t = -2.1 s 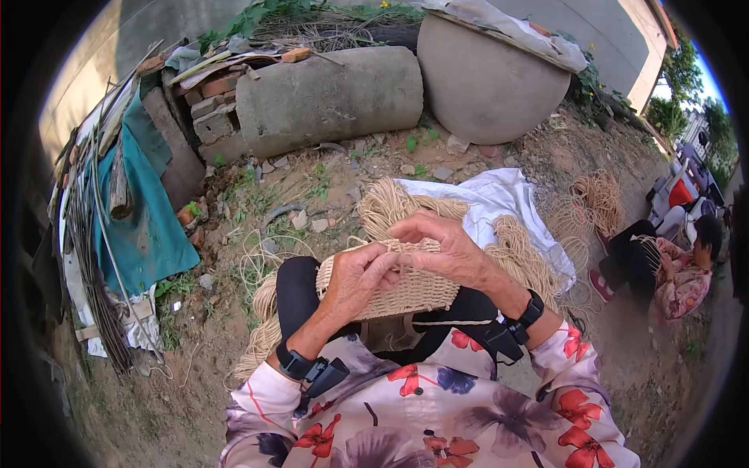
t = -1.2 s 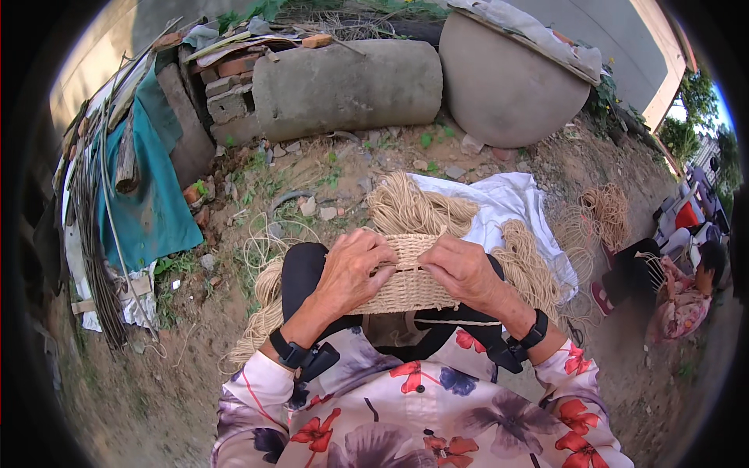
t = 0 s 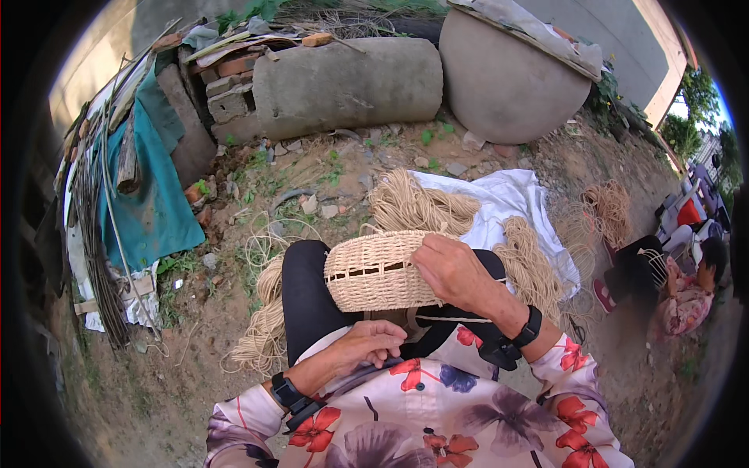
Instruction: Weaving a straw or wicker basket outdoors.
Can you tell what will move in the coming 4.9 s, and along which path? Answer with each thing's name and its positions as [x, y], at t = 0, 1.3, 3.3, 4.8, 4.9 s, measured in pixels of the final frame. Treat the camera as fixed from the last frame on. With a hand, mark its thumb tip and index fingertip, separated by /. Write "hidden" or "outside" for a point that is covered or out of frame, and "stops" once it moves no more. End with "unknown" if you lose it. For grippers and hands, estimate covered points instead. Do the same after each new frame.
woven straw basket: [386, 273] [390, 266] [415, 270] [421, 271] [423, 270]
long straw weaving cord: [456, 319] [460, 316] [570, 250] [563, 283] [557, 281]
left hand: [400, 345]/[404, 341] [383, 276]/[394, 275] [376, 265]/[364, 260] [383, 253]/[378, 242] [386, 250]/[382, 239]
right hand: [424, 269]/[425, 265] [432, 256]/[433, 254] [589, 251]/[589, 254] [620, 305]/[622, 304] [593, 316]/[599, 310]

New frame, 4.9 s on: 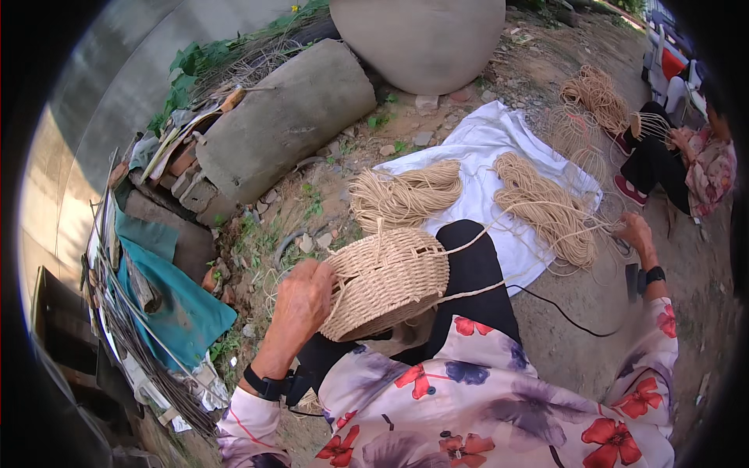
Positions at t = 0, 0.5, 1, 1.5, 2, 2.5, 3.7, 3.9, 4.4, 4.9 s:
long straw weaving cord: [550, 218] [460, 250] [450, 254] [537, 217] [273, 319] [437, 256] [296, 301] [460, 301] [533, 207] [475, 259]
left hand: [338, 281]/[332, 272] [349, 291]/[341, 280] [291, 319]/[278, 316] [343, 311]/[331, 308] [241, 332]/[240, 321] [336, 296]/[332, 285] [274, 313]/[270, 302] [338, 288]/[335, 274] [344, 287]/[341, 278] [325, 280]/[322, 273]
right hand: [619, 228]/[624, 217] [468, 257]/[466, 238] [456, 260]/[459, 249] [646, 156]/[656, 163] [539, 240]/[542, 228] [449, 260]/[441, 248] [448, 249]/[447, 216] [418, 247]/[420, 222] [658, 126]/[656, 132] [542, 247]/[547, 238]

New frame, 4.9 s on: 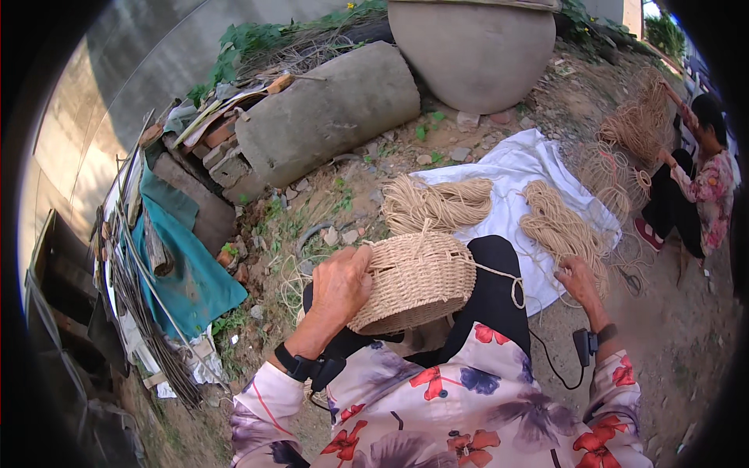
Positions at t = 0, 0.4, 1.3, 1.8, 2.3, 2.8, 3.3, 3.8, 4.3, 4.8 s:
long straw weaving cord: [501, 274] [264, 337] [500, 304] [270, 332] [366, 320] [378, 296] [405, 327] [413, 327] [406, 334] [411, 337]
left hand: [358, 270]/[356, 263] [157, 371]/[147, 370] [377, 276]/[370, 268] [186, 349]/[178, 348] [345, 353]/[343, 351] [376, 312]/[372, 300] [365, 364]/[375, 349] [377, 297]/[377, 284] [382, 286]/[383, 278] [384, 276]/[383, 269]
right hand: [561, 274]/[567, 266] [560, 274]/[565, 266] [520, 274]/[517, 270] [534, 273]/[532, 269] [402, 341]/[382, 296] [414, 313]/[399, 306] [436, 246]/[433, 243] [408, 258]/[405, 251] [405, 276]/[407, 271] [439, 346]/[443, 343]

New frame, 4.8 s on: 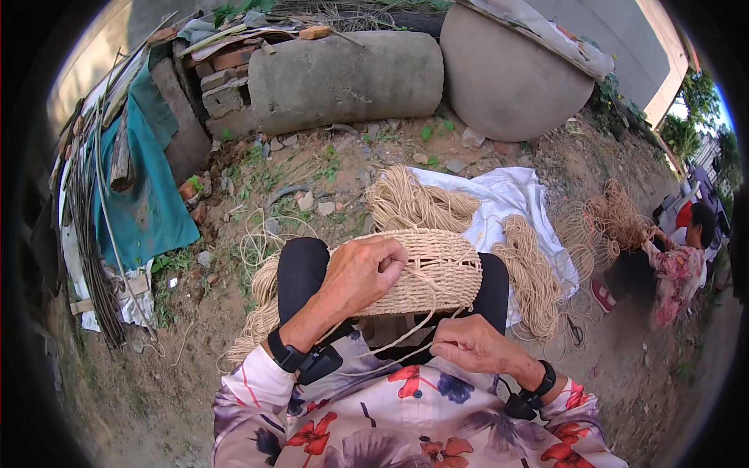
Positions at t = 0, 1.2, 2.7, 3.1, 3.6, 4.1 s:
long straw weaving cord: [412, 333] [410, 321] [374, 333] [371, 334] [377, 329] [377, 333]
left hand: [400, 263]/[398, 256] [384, 271]/[381, 262] [361, 264]/[366, 262] [358, 271]/[358, 266] [364, 264]/[354, 259] [369, 269]/[352, 262]
right hand: [434, 347]/[437, 345] [400, 283]/[394, 268] [404, 274]/[387, 263] unknown

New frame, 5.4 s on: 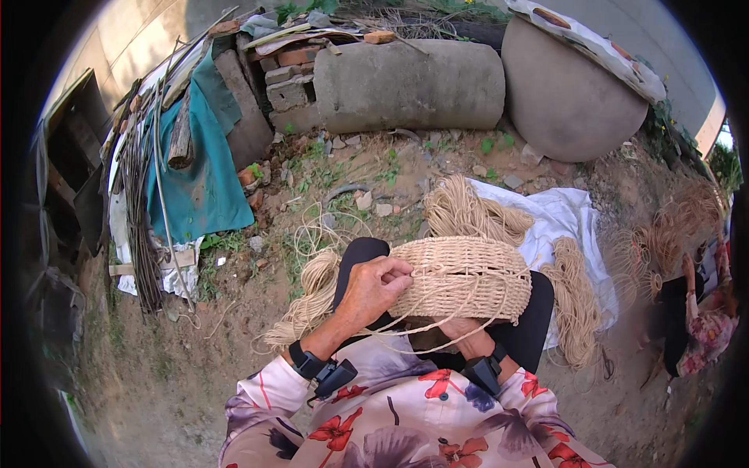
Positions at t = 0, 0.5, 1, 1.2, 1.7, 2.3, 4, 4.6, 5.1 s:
long straw weaving cord: [415, 330] [384, 316] [358, 297] [418, 335] [358, 306] [305, 310] [409, 274] [393, 278] [376, 306]
left hand: [409, 281]/[406, 272] [364, 261]/[355, 260] [296, 276]/[296, 267] [378, 282]/[377, 285] [296, 289]/[295, 284] [217, 327]/[213, 327] [401, 274]/[387, 277] [387, 279]/[381, 282] [390, 277]/[391, 277]
right hand: [452, 285]/[435, 270] [450, 300]/[443, 285] [481, 286]/[473, 274] [488, 286]/[472, 273] [464, 285]/[453, 274] [472, 289]/[457, 279] [432, 309]/[429, 292] [447, 310]/[438, 294] [443, 317]/[427, 300]

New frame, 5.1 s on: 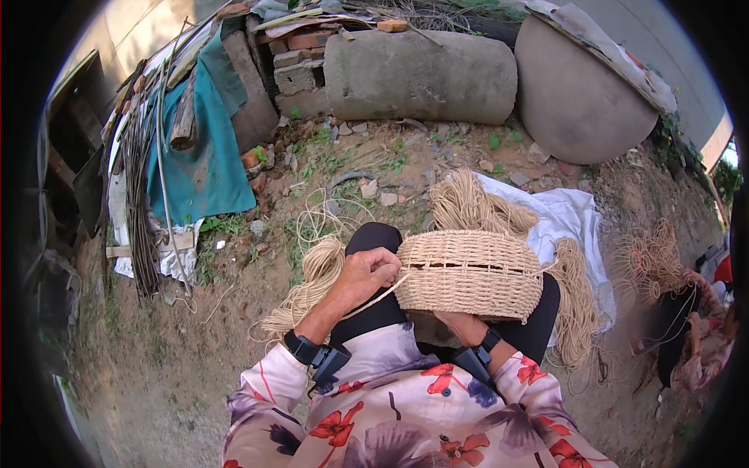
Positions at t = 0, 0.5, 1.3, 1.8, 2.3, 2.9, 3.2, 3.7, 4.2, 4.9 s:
long straw weaving cord: [380, 297] [381, 301] [420, 313] [420, 315] [397, 316] [407, 314] [425, 311] [451, 311] [468, 307] [470, 310]
left hand: [396, 268]/[397, 268] [372, 264]/[370, 264] [392, 269]/[389, 272] [398, 263]/[391, 264] [388, 273]/[389, 272] [395, 272]/[397, 271] [411, 262]/[410, 260] [425, 262]/[417, 263] [454, 243]/[437, 238] [433, 245]/[430, 240]
right hand: [445, 311]/[430, 293] [453, 313]/[440, 293] [453, 317]/[442, 298] [447, 307]/[438, 288] [441, 307]/[435, 292] [441, 312]/[431, 292] [445, 300]/[437, 280] [471, 255]/[448, 241] [485, 253]/[464, 237] [477, 256]/[455, 241]

